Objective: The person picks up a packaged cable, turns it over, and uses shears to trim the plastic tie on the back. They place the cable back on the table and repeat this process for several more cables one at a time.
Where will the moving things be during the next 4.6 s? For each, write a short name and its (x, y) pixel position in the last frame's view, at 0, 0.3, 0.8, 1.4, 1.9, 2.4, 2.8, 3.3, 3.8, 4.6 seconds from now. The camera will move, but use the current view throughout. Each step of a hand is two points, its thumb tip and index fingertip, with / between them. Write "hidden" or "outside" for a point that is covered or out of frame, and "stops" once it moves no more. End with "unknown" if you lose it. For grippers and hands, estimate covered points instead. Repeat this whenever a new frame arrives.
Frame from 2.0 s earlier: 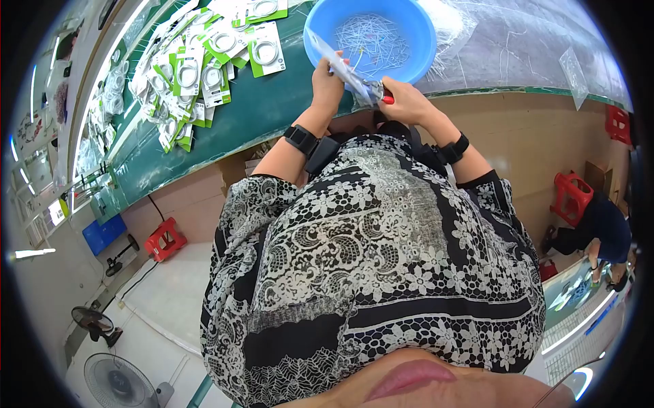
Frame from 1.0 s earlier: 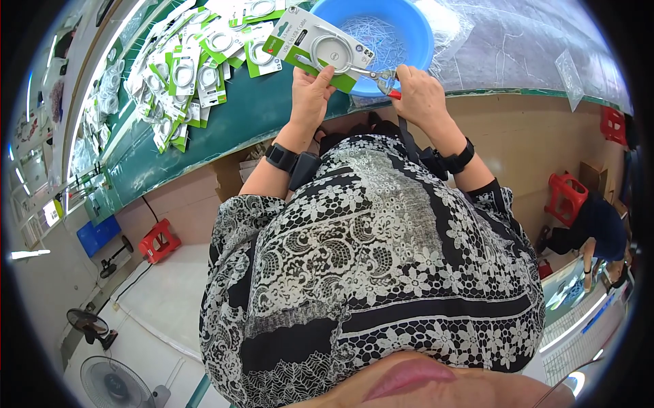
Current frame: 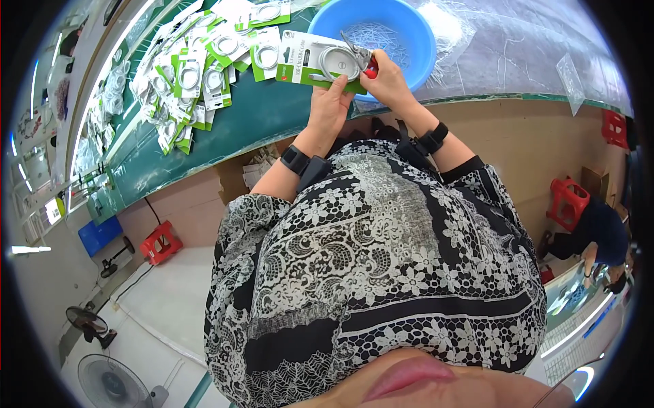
red-handled shears: (364, 59) (348, 60) (405, 37) (409, 77) (357, 75) (392, 83) (396, 85) (391, 82) (388, 75) (382, 91)
green-white cable package: (322, 62) (290, 78) (226, 193) hidden hidden hidden hidden hidden hidden hidden
green-white cable package: hidden hidden hidden hidden (266, 61) (320, 59) (338, 55) (339, 58) (346, 62) (346, 62)
left hand: (343, 76)/(335, 59) (304, 90)/(294, 78) (222, 193)/(210, 198) (230, 48)/(216, 53) (263, 49)/(280, 36) (327, 49)/(338, 31) (345, 46)/(355, 31) (345, 49)/(351, 38) (359, 56)/(359, 43) (351, 54)/(355, 44)
right hand: (358, 72)/(370, 61) (350, 74)/(356, 64) (396, 49)/(408, 40) (398, 84)/(410, 65) (362, 85)/(362, 63) (402, 95)/(399, 74) (405, 96)/(407, 81) (397, 96)/(402, 87) (395, 86)/(400, 77) (389, 102)/(394, 91)

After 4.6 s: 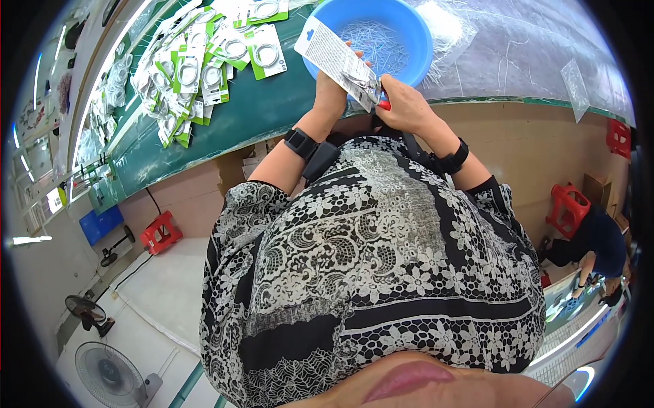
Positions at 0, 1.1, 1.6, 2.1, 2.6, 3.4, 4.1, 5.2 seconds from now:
red-handled shears: (374, 92) (382, 84) (370, 78) (369, 60) (346, 46) (394, 20) (406, 72) (372, 76)
green-white cable package: (338, 62) (327, 42) (305, 44) (297, 45) (306, 50) (227, 194) hidden hidden
green-white cable package: (267, 53) (267, 53) (267, 53) (267, 53) (267, 53) (267, 53) (272, 53) (308, 38)
left hand: (343, 55)/(349, 44) (335, 65)/(315, 50) (334, 64)/(309, 42) (320, 61)/(296, 42) (329, 67)/(311, 52) (229, 189)/(223, 192) (269, 57)/(258, 58) (323, 33)/(330, 22)
right hand: (381, 103)/(387, 92) (395, 93)/(400, 82) (383, 87)/(389, 78) (361, 77)/(372, 68) (339, 60)/(349, 48) (392, 35)/(402, 27) (387, 82)/(401, 68) (369, 88)/(380, 75)

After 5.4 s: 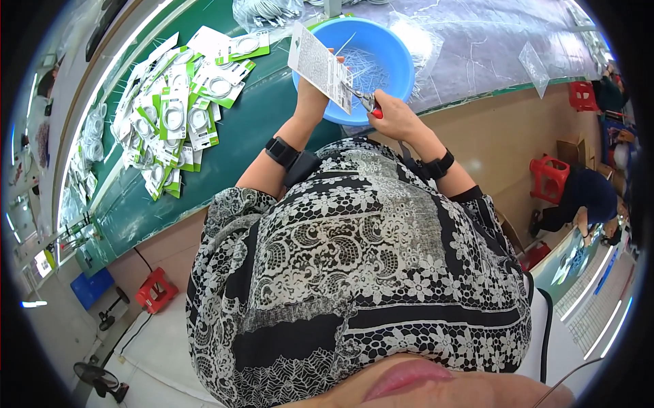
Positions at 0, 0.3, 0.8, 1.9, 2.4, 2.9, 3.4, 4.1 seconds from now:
red-handled shears: (370, 103) (370, 95) (364, 91) (350, 103) (350, 103) (374, 104) (366, 97) (362, 93)
green-white cable package: (321, 67) (325, 71) (323, 75) (309, 70) (313, 68) (335, 68) (309, 56) (303, 56)
left hand: (329, 64)/(330, 53) (334, 70)/(334, 57) (330, 71)/(332, 58) (318, 65)/(322, 53) (321, 63)/(325, 53) (322, 80)/(322, 72) (319, 75)/(312, 61) (319, 73)/(309, 58)
right hand: (370, 113)/(378, 104) (368, 108)/(377, 100) (362, 101)/(371, 92) (355, 113)/(362, 103) (353, 113)/(361, 104) (366, 114)/(372, 112) (373, 107)/(381, 98) (372, 103)/(379, 94)

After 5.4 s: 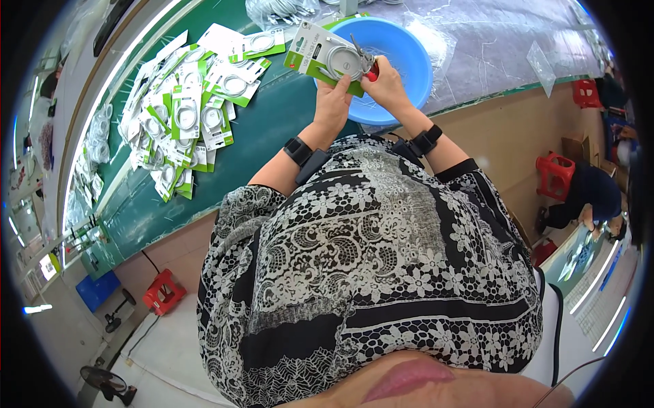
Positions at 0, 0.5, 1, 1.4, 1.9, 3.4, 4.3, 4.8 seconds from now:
red-handled shears: (367, 63) (341, 71) (399, 59) (405, 84) (386, 90) (383, 92) (388, 108) (387, 113)
green-white cable package: (328, 59) (232, 106) (239, 235) hidden hidden hidden hidden hidden
green-white cable package: hidden hidden hidden hidden (223, 70) (366, 70) (361, 72) (353, 71)
left hand: (349, 76)/(335, 58) (246, 111)/(233, 109) (222, 228)/(210, 238) (205, 120)/(174, 114) (200, 91)/(232, 63) (341, 66)/(380, 74) (337, 65)/(374, 72) (342, 71)/(358, 72)
right hand: (359, 75)/(370, 65) (352, 79)/(353, 70) (390, 68)/(397, 63) (390, 87)/(399, 84) (376, 100)/(384, 87) (382, 103)/(395, 92) (391, 118)/(400, 110) (385, 123)/(394, 119)

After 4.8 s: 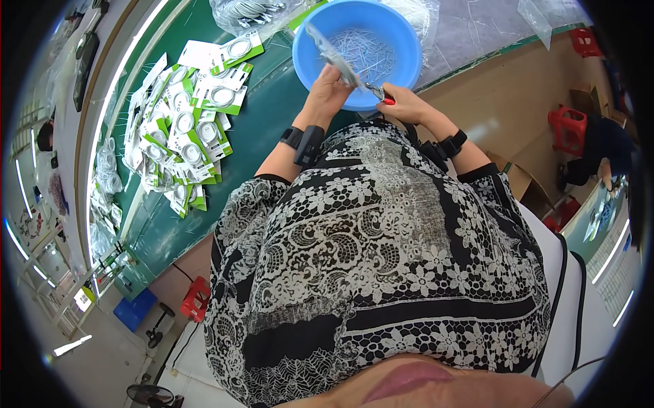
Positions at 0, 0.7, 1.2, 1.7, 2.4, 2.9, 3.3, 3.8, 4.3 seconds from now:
red-handled shears: (379, 94) (380, 76) (379, 74) (380, 74) (377, 73) (380, 72) (375, 73) stops
green-white cable package: (335, 57) (319, 45) (322, 41) (320, 40) (326, 39) (310, 42) (311, 52) stops
left hand: (324, 61)/(342, 57) (325, 60)/(315, 47) (333, 63)/(322, 46) (334, 64)/(323, 46) (336, 68)/(328, 49) (325, 62)/(313, 44) (316, 62)/(306, 48) stops
right hand: (379, 105)/(388, 99) (388, 86)/(396, 75) stops

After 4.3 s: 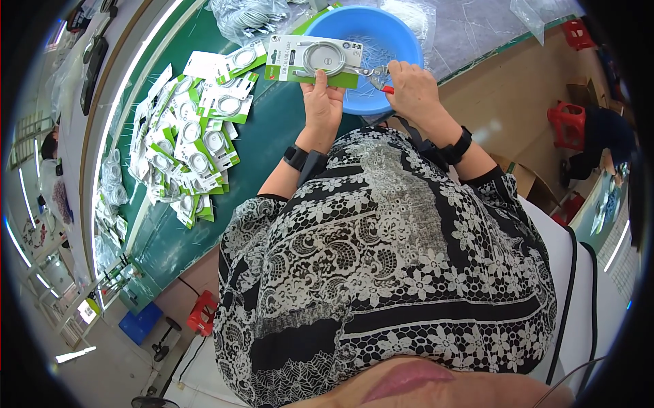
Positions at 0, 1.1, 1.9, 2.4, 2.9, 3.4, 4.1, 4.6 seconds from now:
red-handled shears: (377, 78) (335, 52) (301, 60) (404, 40) (376, 51) (437, 90) (393, 82) (399, 90)
green-white cable package: (315, 61) (297, 73) (268, 88) (243, 230) hidden hidden hidden hidden
green-white cable package: (242, 59) (242, 59) (242, 59) (242, 59) (242, 59) (251, 60) (250, 137) (250, 139)
left hand: (321, 70)/(311, 57) (317, 81)/(311, 72) (278, 90)/(275, 83) (246, 233)/(240, 231) (236, 163)/(223, 160) (244, 52)/(229, 49) (250, 129)/(238, 113) (216, 87)/(211, 73)
right hand: (393, 86)/(397, 75) (333, 66)/(335, 48) (306, 68)/(302, 51) (391, 42)/(393, 37) (366, 54)/(370, 51) (421, 91)/(423, 84) (380, 89)/(380, 80) (389, 99)/(389, 85)

